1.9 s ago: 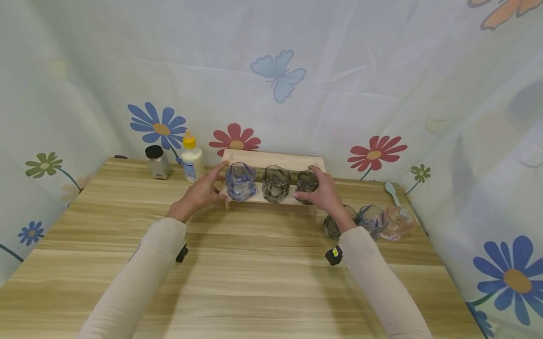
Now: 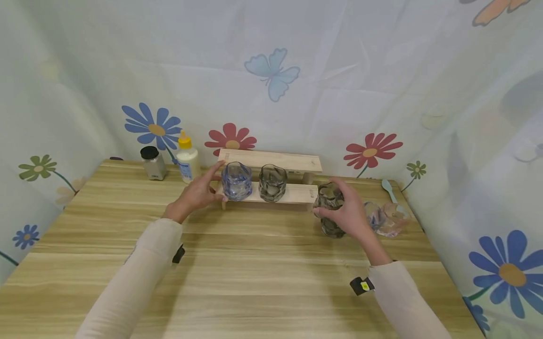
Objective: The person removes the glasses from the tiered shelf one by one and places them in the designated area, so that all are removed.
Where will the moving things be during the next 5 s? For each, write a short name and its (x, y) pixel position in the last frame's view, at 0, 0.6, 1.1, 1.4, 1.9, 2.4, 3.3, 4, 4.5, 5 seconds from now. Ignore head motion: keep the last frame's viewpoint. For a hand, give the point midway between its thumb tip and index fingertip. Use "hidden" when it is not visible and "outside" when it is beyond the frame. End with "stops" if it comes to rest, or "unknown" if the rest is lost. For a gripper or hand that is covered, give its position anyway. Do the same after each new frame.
smoky gray glass: (329, 200) (341, 221) (345, 236) (344, 243) (342, 248) (340, 249) (340, 251) (336, 257) stops
right hand: (316, 193) (326, 213) (332, 226) (331, 232) (329, 239) (327, 241) (329, 236) (307, 205) (276, 190) (263, 181)

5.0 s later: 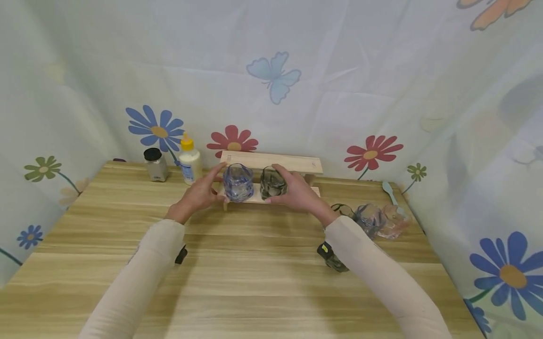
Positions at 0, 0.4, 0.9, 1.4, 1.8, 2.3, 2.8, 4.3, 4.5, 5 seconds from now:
smoky gray glass: (273, 184) (272, 184) (272, 184) (271, 184) (272, 185) (283, 185) (311, 192) (385, 237) (383, 242) (376, 246)
right hand: (264, 182) (260, 179) (259, 178) (258, 178) (260, 180) (270, 179) (299, 184) (368, 226) (369, 232) (362, 239)

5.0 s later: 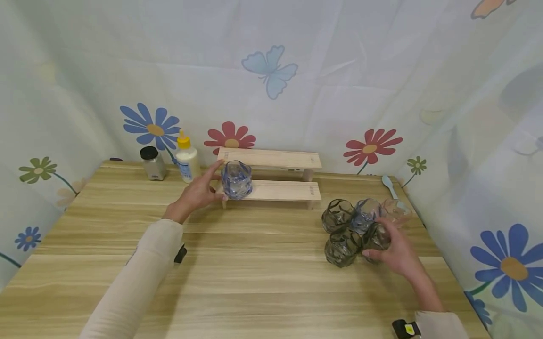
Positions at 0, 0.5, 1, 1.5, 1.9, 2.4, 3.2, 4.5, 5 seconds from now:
right hand: (362, 234) (360, 235) (361, 235) (360, 221) (321, 201) (272, 186) (235, 175) (224, 174) (225, 175)

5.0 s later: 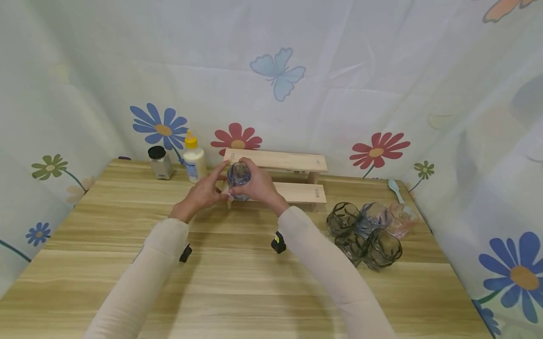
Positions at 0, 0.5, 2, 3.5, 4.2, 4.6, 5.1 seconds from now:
blue tinted glass: (240, 180) (244, 181) (299, 190) (413, 220) (427, 236) (421, 244) (415, 246)
right hand: (231, 175) (234, 177) (287, 184) (398, 209) (412, 224) (408, 234) (397, 238)

